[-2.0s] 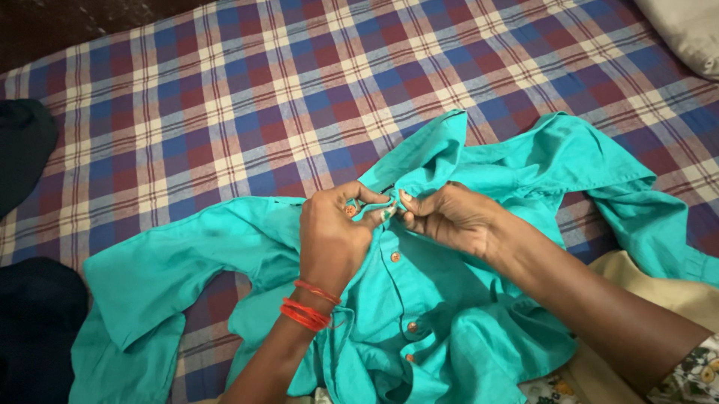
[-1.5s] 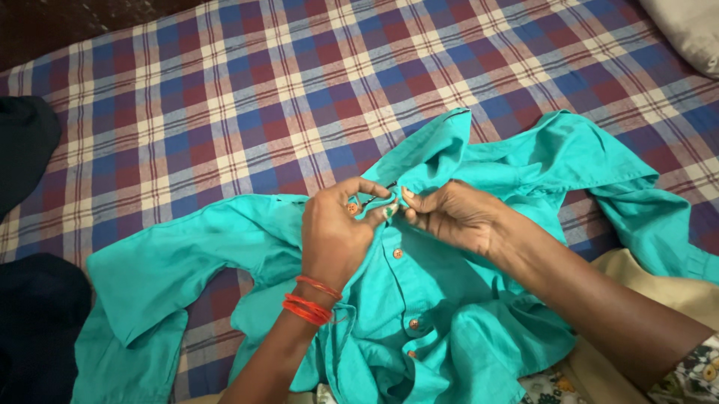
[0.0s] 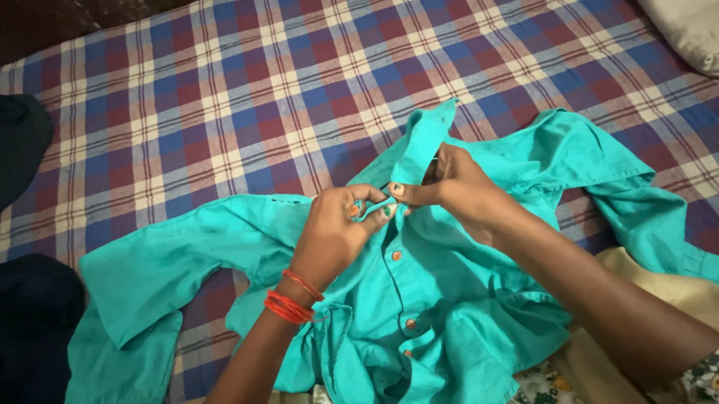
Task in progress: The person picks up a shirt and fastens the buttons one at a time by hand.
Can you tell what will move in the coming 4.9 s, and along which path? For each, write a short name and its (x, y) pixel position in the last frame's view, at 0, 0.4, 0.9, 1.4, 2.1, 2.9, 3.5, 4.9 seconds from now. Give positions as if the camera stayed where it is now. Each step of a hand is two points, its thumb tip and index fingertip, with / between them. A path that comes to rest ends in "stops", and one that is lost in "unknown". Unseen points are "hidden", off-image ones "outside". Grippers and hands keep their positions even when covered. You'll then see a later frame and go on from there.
left hand: (392, 212)/(381, 201) (386, 217)/(381, 211) (389, 214)/(374, 207) (395, 208)/(389, 215) (392, 196)/(396, 206) (387, 200)/(387, 206) (393, 216)/(386, 213) (375, 208)/(365, 205)
right hand: (393, 192)/(400, 178) (391, 205)/(397, 198) (392, 199)/(409, 184) (393, 200)/(401, 177) (393, 188)/(399, 177) (397, 181)/(403, 170) (398, 196)/(398, 184) (405, 179)/(426, 183)

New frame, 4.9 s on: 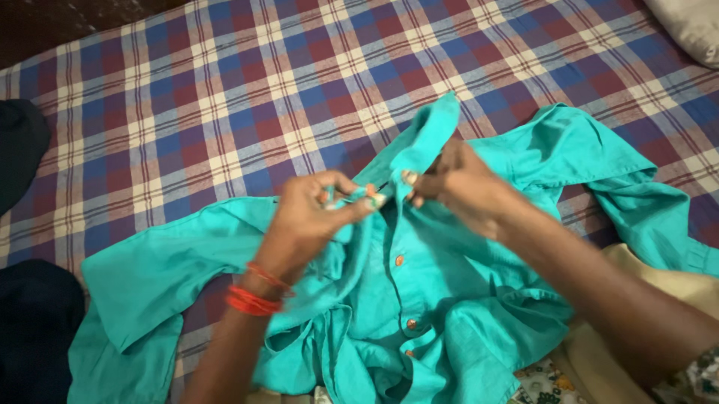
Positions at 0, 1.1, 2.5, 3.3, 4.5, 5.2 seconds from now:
left hand: (372, 207)/(362, 205) (370, 203)/(344, 203) (374, 197)/(363, 204) (376, 196)/(368, 197) (391, 209)/(375, 193) (386, 205)/(380, 193)
right hand: (403, 177)/(424, 181) (406, 162)/(410, 176) (380, 193)/(392, 210) (388, 188)/(401, 202) (389, 194)/(397, 207) (400, 181)/(428, 182)

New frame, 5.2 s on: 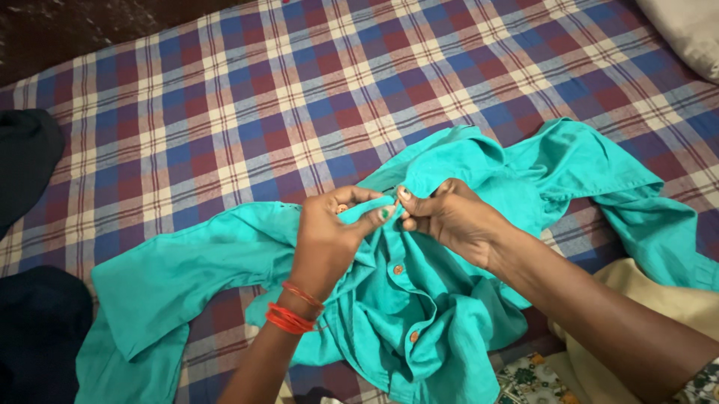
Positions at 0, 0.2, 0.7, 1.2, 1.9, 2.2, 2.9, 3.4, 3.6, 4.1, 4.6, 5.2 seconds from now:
turquoise button-up shirt: (409, 263) (409, 262) (408, 253) (407, 259) (401, 264) (405, 256) (405, 257) (406, 258) (405, 258) (404, 255) (406, 257) (399, 227)
left hand: (389, 212)/(383, 201) (379, 206)/(377, 200) (305, 183)/(295, 169) (391, 223)/(375, 228) (379, 208)/(383, 220) (392, 227)/(371, 199) (395, 220)/(379, 234) (380, 217)/(372, 214) (381, 217)/(374, 214) (389, 207)/(381, 211) (400, 221)/(389, 218) (302, 177)/(303, 172)
right hand: (403, 189)/(431, 190) (409, 183)/(425, 188) (472, 122)/(477, 147) (445, 140)/(437, 163) (381, 231)/(399, 223) (403, 209)/(404, 202) (409, 210)/(403, 204) (390, 214)/(395, 217) (392, 213)/(393, 220) (397, 202)/(395, 203) (395, 194)/(410, 207) (476, 112)/(471, 128)

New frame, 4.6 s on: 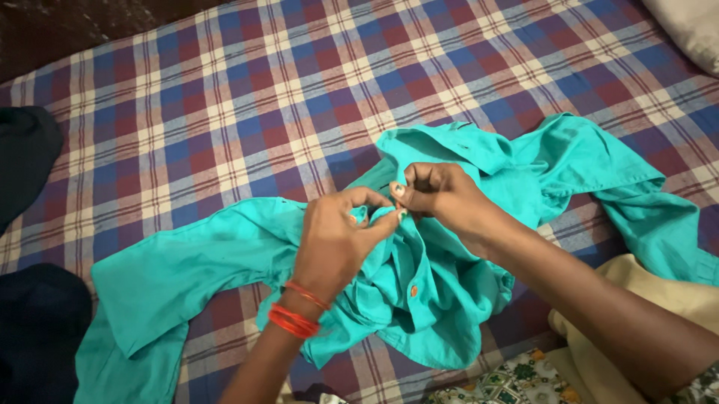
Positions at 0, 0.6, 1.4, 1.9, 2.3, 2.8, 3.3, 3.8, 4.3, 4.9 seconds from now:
turquoise button-up shirt: (403, 251) (396, 222) (400, 239) stops
left hand: (397, 215)/(386, 212) (298, 172)/(298, 167) (379, 208)/(366, 201) (392, 216)/(381, 211) (387, 204)/(374, 207) (378, 206)/(370, 206) (378, 202)/(369, 209) (379, 199)/(372, 205) (381, 196)/(377, 198) (384, 205)/(379, 206)
right hand: (392, 188)/(407, 201) (473, 104)/(468, 120) (376, 205)/(385, 209) (392, 187)/(402, 197) (398, 190)/(406, 187) (389, 190)/(394, 203) (392, 194)/(402, 196) (392, 191)/(398, 201) stops

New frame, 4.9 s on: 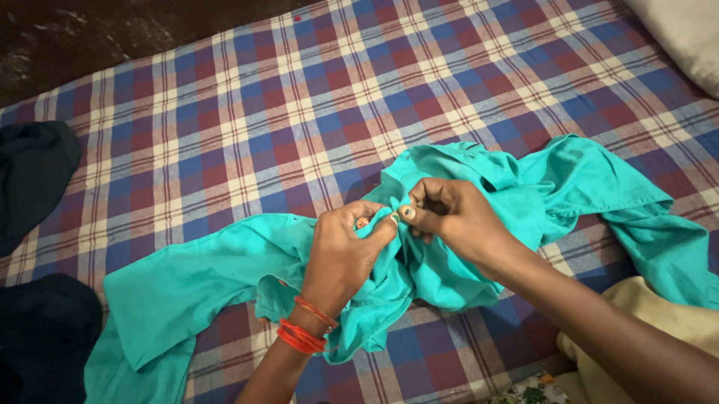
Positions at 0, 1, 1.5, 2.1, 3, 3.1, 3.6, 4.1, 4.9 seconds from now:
turquoise button-up shirt: (411, 251) (407, 245) (406, 234) (430, 224) (480, 130) (466, 134) (457, 171) (507, 108) (473, 122)
left hand: (393, 220)/(388, 221) (365, 218)/(375, 214) (335, 213)/(322, 166) (494, 145)/(444, 125) outside/(331, 2) (322, 8)/(296, 12) outside (444, 13)/outside outside
right hand: (400, 211)/(407, 217) (455, 154)/(461, 164) (458, 137)/(450, 146) (498, 50)/(502, 91) outside outside outside unknown

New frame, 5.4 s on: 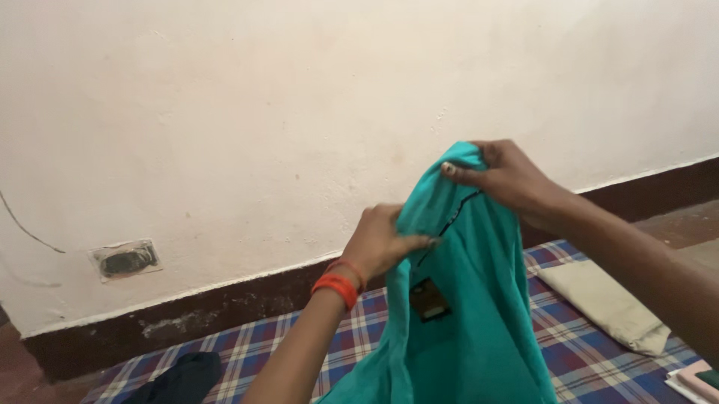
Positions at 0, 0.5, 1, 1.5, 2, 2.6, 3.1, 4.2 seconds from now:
turquoise button-up shirt: (461, 309) (455, 303) (440, 303) (403, 255) (416, 273) (425, 276) (428, 282) (427, 289)
left hand: (434, 243)/(422, 230) (331, 242)/(327, 245) (339, 231)/(327, 212) (240, 97)/(250, 94) (275, 150)/(273, 141) (267, 153)/(248, 142) (256, 171)/(279, 164) (306, 204)/(286, 206)
right hand: (446, 171)/(448, 179) (512, 143)/(517, 141) (523, 131)/(528, 148) (508, 111)/(508, 106) (511, 147)/(514, 146) (525, 130)/(525, 128) (540, 126)/(530, 112) (505, 143)/(510, 144)

